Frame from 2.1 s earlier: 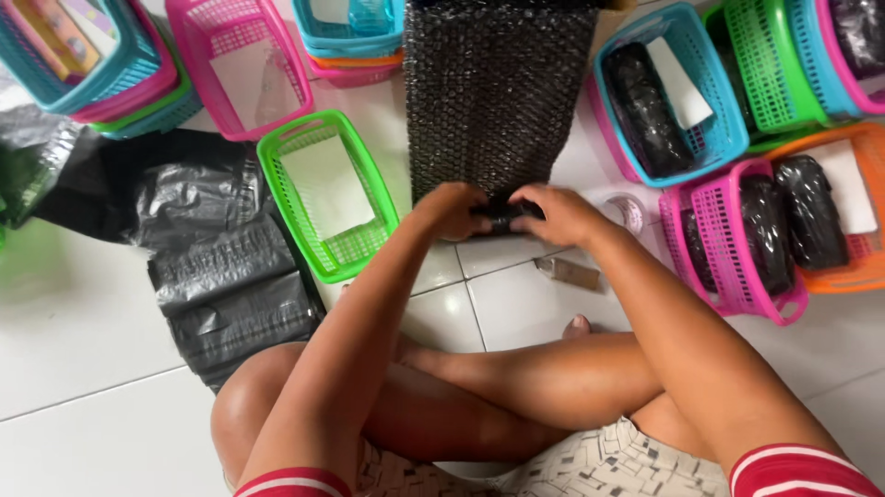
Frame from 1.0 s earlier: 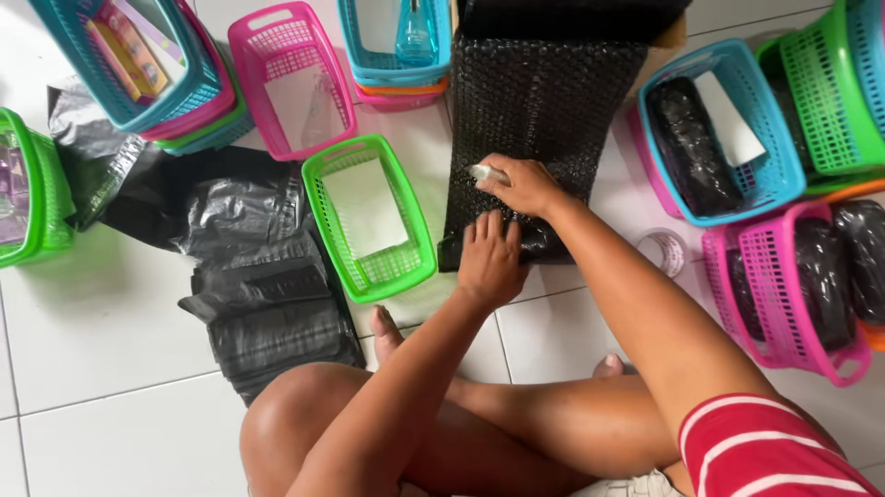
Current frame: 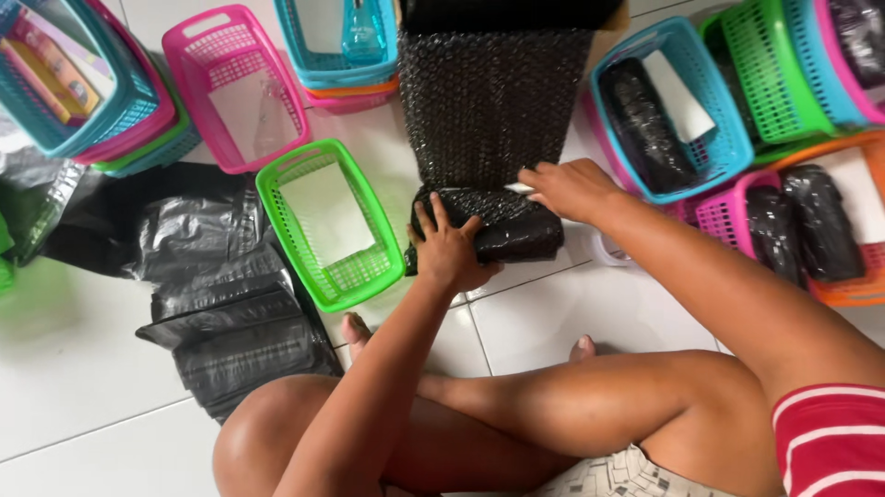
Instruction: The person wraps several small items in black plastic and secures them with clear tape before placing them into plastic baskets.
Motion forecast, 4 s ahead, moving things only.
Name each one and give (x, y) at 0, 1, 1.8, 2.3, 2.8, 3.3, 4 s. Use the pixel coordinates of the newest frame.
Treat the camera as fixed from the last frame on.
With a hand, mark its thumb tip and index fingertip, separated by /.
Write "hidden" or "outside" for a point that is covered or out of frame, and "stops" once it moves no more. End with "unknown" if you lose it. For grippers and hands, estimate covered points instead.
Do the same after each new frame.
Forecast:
black bubble-wrapped parcel: (487, 237) (484, 274) (490, 283) (489, 265) (491, 278) (457, 221) (433, 181)
roll of clear tape: (611, 246) (611, 246) (611, 246) (611, 246) (611, 246) (628, 230) (517, 195)
small tan cutter knife: (523, 188) (442, 221) (543, 257) (603, 278) stops
left hand: (502, 272)/(478, 231) (506, 310)/(486, 262) (494, 320)/(489, 268) (490, 309)/(485, 245) (506, 310)/(483, 296) (473, 246)/(453, 254) (435, 188)/(487, 174)
right hand: (535, 197)/(527, 181) (458, 214)/(436, 197) (573, 261)/(579, 240) (494, 307)/(501, 233) (503, 285)/(491, 251) (628, 214)/(618, 192) (550, 229)/(540, 220)

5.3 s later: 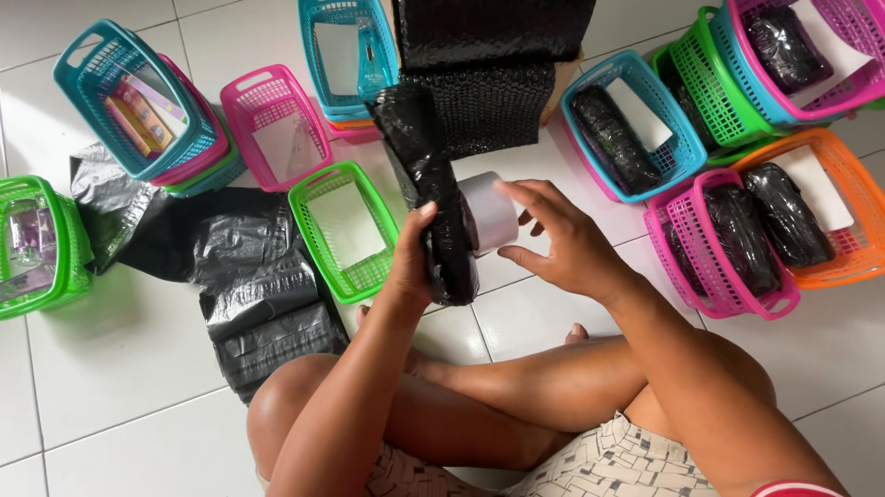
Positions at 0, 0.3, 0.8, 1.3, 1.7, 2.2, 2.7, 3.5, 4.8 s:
black bubble-wrapped parcel: (430, 193) (441, 199) (448, 198) (440, 196) (438, 202) (425, 202) (471, 212) (456, 198) (429, 189)
roll of clear tape: (485, 213) (493, 219) (502, 241) (493, 216) (487, 210) (473, 203) (506, 243) (510, 225) (482, 214)
left hand: (432, 204)/(464, 210) (453, 205)/(472, 217) (452, 209)/(471, 223) (441, 205)/(479, 205) (433, 198)/(473, 197) (418, 194)/(461, 193) (475, 217)/(489, 239) (462, 215)/(493, 194) (432, 203)/(458, 210)
right hand: (500, 250)/(501, 184) (504, 246)/(499, 203) (504, 263)/(509, 244) (511, 212)/(504, 206) (502, 229)/(503, 183) (489, 230)/(494, 207) (495, 271)/(486, 213) (532, 208)/(513, 197) (518, 215)/(519, 182)

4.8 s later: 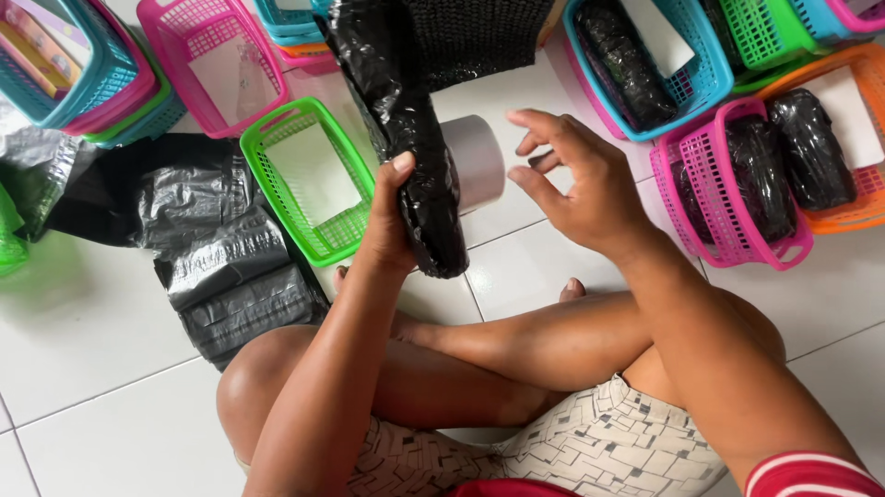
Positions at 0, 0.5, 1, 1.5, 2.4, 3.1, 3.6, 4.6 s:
black bubble-wrapped parcel: (405, 134) (425, 147) (416, 146) (427, 141) (432, 136) (432, 138) (427, 138) (490, 145)
roll of clear tape: (470, 163) (490, 177) (479, 178) (489, 178) (494, 175) (488, 169) (520, 179) (511, 193)
left hand: (409, 152)/(442, 159) (425, 165)/(461, 168) (418, 162)/(446, 166) (428, 172)/(458, 171) (439, 169)/(463, 172) (450, 157)/(460, 172) (449, 149)/(459, 161) (478, 213)/(447, 176)
right hand: (514, 166)/(517, 124) (508, 208)/(516, 152) (495, 211)/(511, 203) (520, 179)/(518, 154) (527, 161)/(530, 158) (516, 166)/(530, 141) (561, 116)/(571, 111) (473, 181)/(529, 112)

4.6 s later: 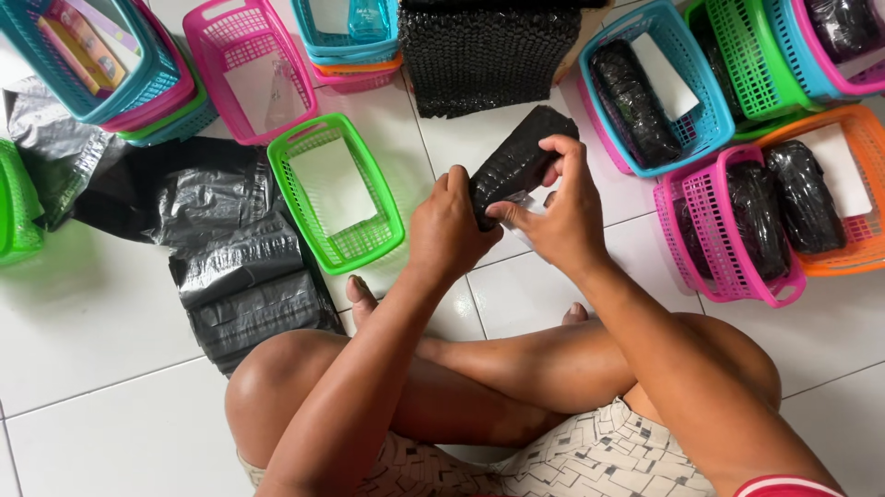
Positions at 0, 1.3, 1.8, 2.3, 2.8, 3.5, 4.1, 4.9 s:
black bubble-wrapped parcel: (509, 168) (466, 163) (479, 180) (479, 171) (482, 168) (455, 215) (501, 224) (489, 223)
roll of clear tape: (527, 214) (518, 188) (538, 207) (536, 193) (534, 201) (599, 196) (600, 205) (550, 226)
left hand: (491, 231)/(465, 195) (469, 166)/(455, 145) (491, 188)/(467, 152) (497, 185)/(469, 159) (506, 201)/(450, 164) (474, 244)/(446, 199) (510, 247)/(501, 153) (496, 225)/(505, 189)
right hand: (491, 201)/(548, 140) (495, 204)/(521, 201) (519, 214)/(545, 213) (509, 210)/(541, 197) (521, 219)/(542, 212) (571, 231)/(618, 201) (591, 193)/(619, 205) (545, 197)/(556, 222)

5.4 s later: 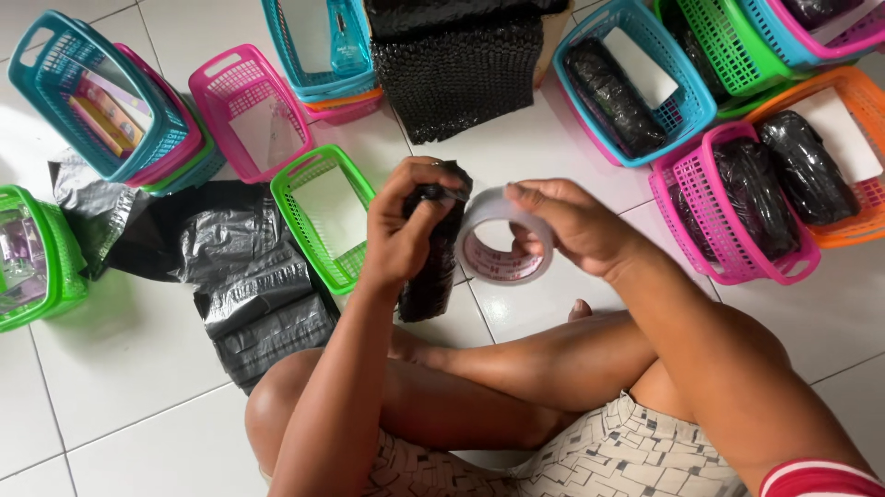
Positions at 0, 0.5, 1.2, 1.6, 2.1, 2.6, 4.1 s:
black bubble-wrapped parcel: (431, 240) (388, 225) (505, 190) (492, 219) (489, 248) (454, 236) (387, 220)
roll of clear tape: (505, 239) (475, 267) (598, 184) (556, 210) (565, 234) (517, 228) (469, 270)
left hand: (450, 195)/(457, 183) (350, 173)/(349, 156) (444, 189)/(466, 158) (512, 250)/(504, 165) (479, 250)/(488, 227) (469, 237)/(474, 192) (361, 192)/(348, 190)
right hand: (506, 189)/(506, 224) (477, 240)/(483, 264) (619, 161)/(599, 138) (568, 191)/(557, 178) (551, 221)/(582, 235) (517, 189)/(522, 211) (469, 257)/(478, 273)

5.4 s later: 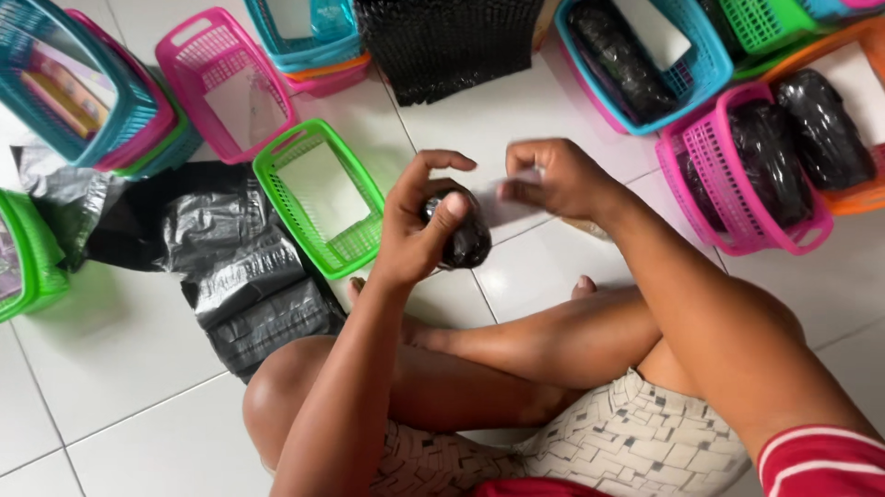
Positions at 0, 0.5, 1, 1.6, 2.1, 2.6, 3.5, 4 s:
black bubble-wrapped parcel: (459, 231) (456, 207) (453, 237) (456, 243) (471, 238) (458, 249) (437, 216) (437, 199)
roll of clear tape: (509, 202) (460, 167) (469, 180) (413, 171) (436, 164) (532, 208) (563, 190) hidden
small tan cutter knife: (588, 228) (575, 219) (526, 177) (518, 191) (500, 239) (578, 184) (572, 177) (568, 173)
left hand: (461, 197)/(465, 161) (469, 188)/(452, 170) (475, 251)/(474, 206) (474, 270)/(444, 180) (488, 241)/(467, 176) (454, 215)/(500, 190) (414, 143)/(440, 161) (360, 137)/(415, 152)
right hand: (493, 191)/(520, 189) (574, 243)/(586, 208) (506, 187)/(504, 166) (499, 198)/(498, 183) (507, 255)/(473, 218) (562, 194)/(524, 179) (561, 137)/(577, 149) (485, 174)/(486, 136)

